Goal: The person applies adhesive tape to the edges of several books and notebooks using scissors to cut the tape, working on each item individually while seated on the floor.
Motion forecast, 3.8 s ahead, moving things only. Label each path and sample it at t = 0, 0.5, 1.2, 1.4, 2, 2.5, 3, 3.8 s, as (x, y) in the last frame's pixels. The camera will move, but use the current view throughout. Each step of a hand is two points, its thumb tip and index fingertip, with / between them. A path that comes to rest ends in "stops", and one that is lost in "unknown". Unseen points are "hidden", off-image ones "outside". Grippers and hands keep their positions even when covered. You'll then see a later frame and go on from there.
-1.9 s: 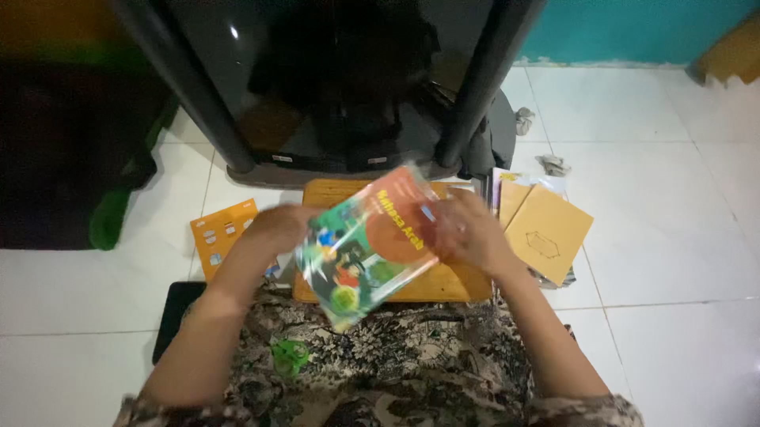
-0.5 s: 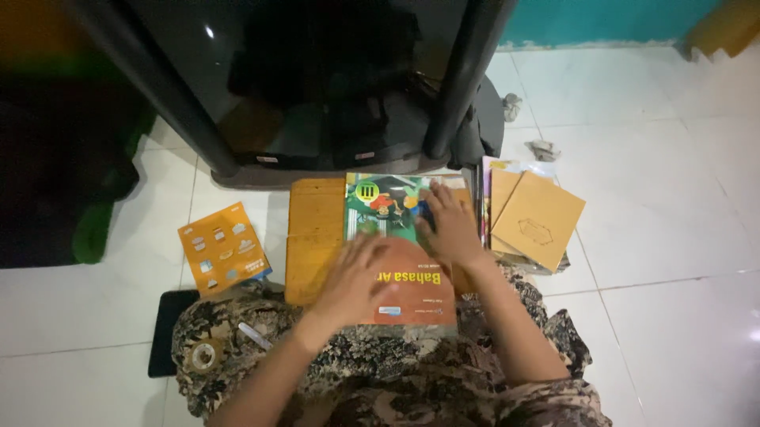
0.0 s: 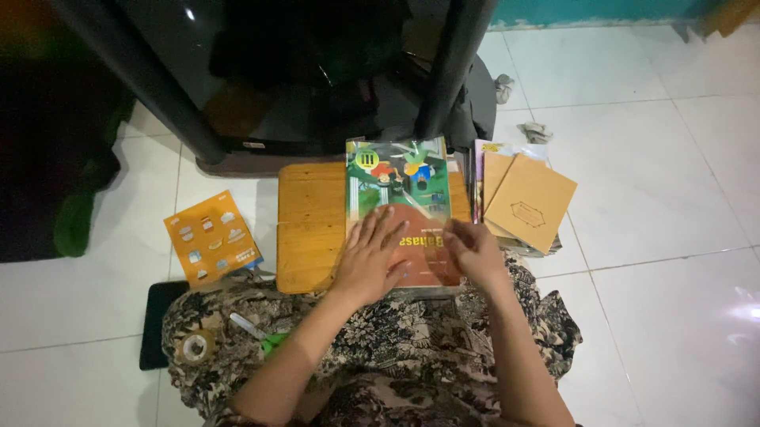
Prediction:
Bahasa Arab textbook with clear plastic cover: (401, 213) (401, 218) (357, 226) (339, 227) (369, 215) stops
left hand: (409, 262)/(403, 218) (404, 258)/(385, 216) (308, 214)/(307, 193) (248, 229)/(249, 206) (298, 227)/(279, 191) (360, 266)/(367, 235) (371, 287)/(370, 250) (373, 285)/(369, 251)
right hand: (449, 236)/(449, 229) (449, 229)/(450, 219) (361, 262)/(359, 215) (373, 287)/(367, 247) (402, 280)/(391, 242) (385, 292)/(371, 250) (392, 285)/(389, 263) (461, 250)/(478, 232)

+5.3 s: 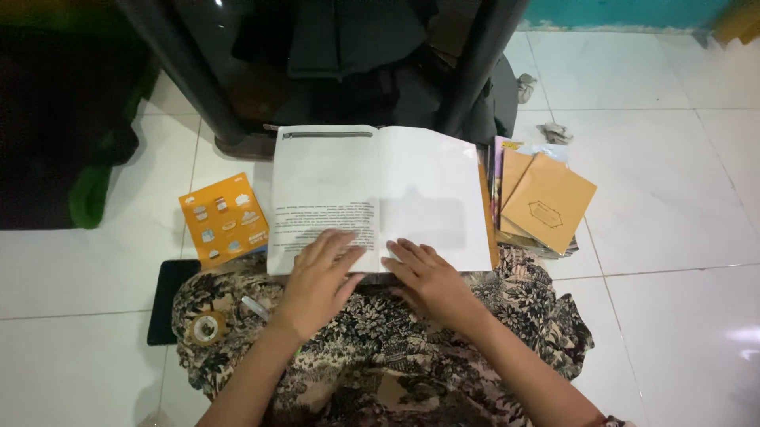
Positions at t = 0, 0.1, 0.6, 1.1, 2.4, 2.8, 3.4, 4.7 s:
left hand: (360, 279)/(358, 253) (368, 279)/(370, 250) (364, 271)/(378, 244) (354, 267)/(375, 242) (314, 286)/(317, 256) (308, 282)/(311, 272) (311, 277)/(310, 274) (382, 265)/(388, 232)
right hand: (394, 293)/(385, 260) (401, 284)/(387, 255) (397, 285)/(391, 265) (394, 284)/(389, 266) (389, 263)/(392, 260) (390, 262)/(393, 258) (393, 262)/(396, 255) (419, 261)/(418, 252)

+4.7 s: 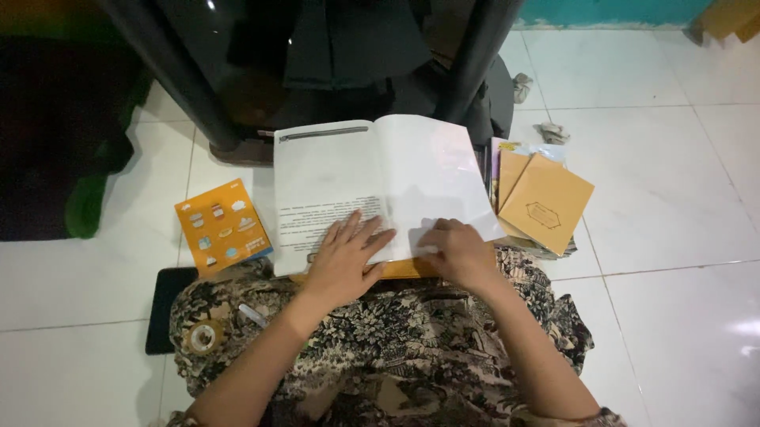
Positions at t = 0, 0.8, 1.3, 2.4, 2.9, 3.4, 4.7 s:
left hand: (384, 264)/(391, 230) (397, 260)/(383, 239) (395, 256)/(382, 240) (395, 256)/(400, 226) (416, 256)/(424, 246) (444, 255)/(435, 239) (435, 258)/(468, 257)
right hand: (421, 260)/(420, 250) (447, 249)/(458, 250) (444, 248)/(444, 241) (420, 275)/(407, 255) (471, 252)/(486, 254) (469, 251)/(487, 254) (480, 246)/(498, 242)

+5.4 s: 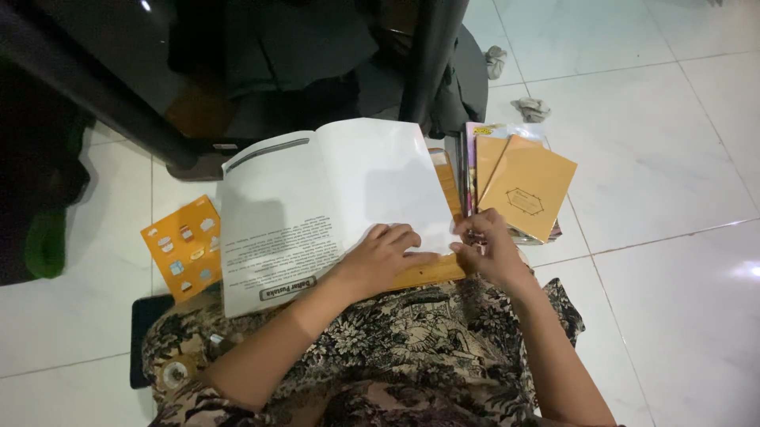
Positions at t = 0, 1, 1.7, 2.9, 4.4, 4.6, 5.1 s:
left hand: (401, 258)/(437, 256) (400, 257)/(412, 232) (403, 258)/(410, 232) (399, 260)/(408, 234) (356, 270)/(366, 242) stops
right hand: (454, 247)/(460, 240) (433, 284)/(413, 257) (429, 286)/(418, 256) (411, 286)/(409, 258) (385, 299)/(375, 268) (402, 296)/(390, 264) (431, 280)/(426, 255)

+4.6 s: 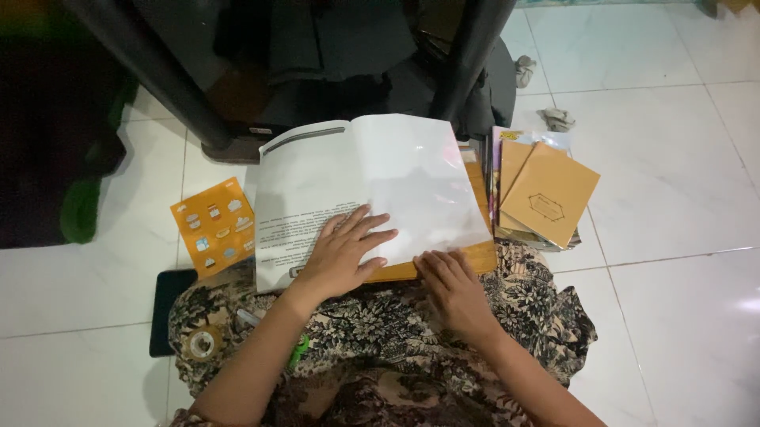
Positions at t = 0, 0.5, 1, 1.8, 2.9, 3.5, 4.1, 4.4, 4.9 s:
left hand: (384, 261)/(395, 233) (386, 262)/(396, 234) (387, 262)/(397, 234) (379, 270)/(392, 248) (358, 263)/(378, 246) (310, 297)/(261, 252) (304, 298)/(277, 255) stops
right hand: (426, 289)/(418, 256) (456, 274)/(454, 249) (476, 269)/(481, 244) (401, 272)/(402, 257) (401, 262)/(403, 255) (398, 261)/(397, 255) (361, 283)/(359, 257) (358, 283)/(354, 257) (366, 276)/(360, 254)

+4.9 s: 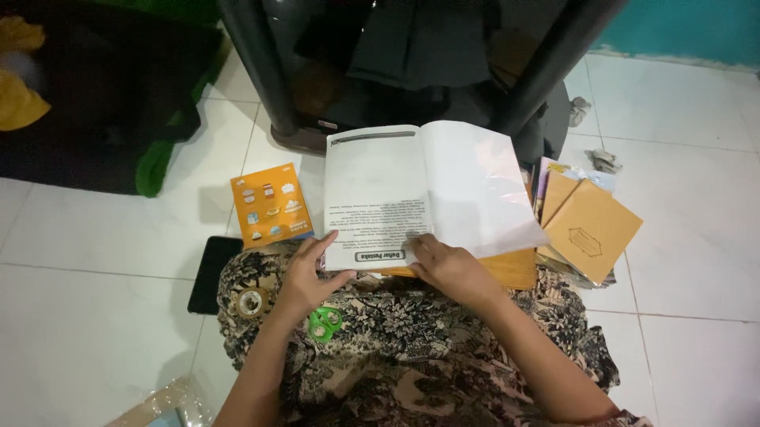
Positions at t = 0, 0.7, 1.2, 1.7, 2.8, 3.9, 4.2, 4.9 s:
Bahasa Arab textbook with clear plastic cover: (429, 195) (434, 192) (442, 186) stops
left hand: (352, 275)/(335, 230) (356, 258)/(346, 248) (359, 256)/(353, 240) (355, 254)/(349, 247) (346, 259)/(335, 247) (340, 260)/(338, 252) (343, 246)/(345, 223) (398, 257)/(404, 235)
right hand: (415, 265)/(413, 244) (425, 258)/(429, 244) (431, 261)/(419, 248) (405, 252)/(406, 242) (412, 263)/(383, 253) (423, 272)/(393, 253) (423, 272)/(393, 255) (439, 272)/(423, 251)

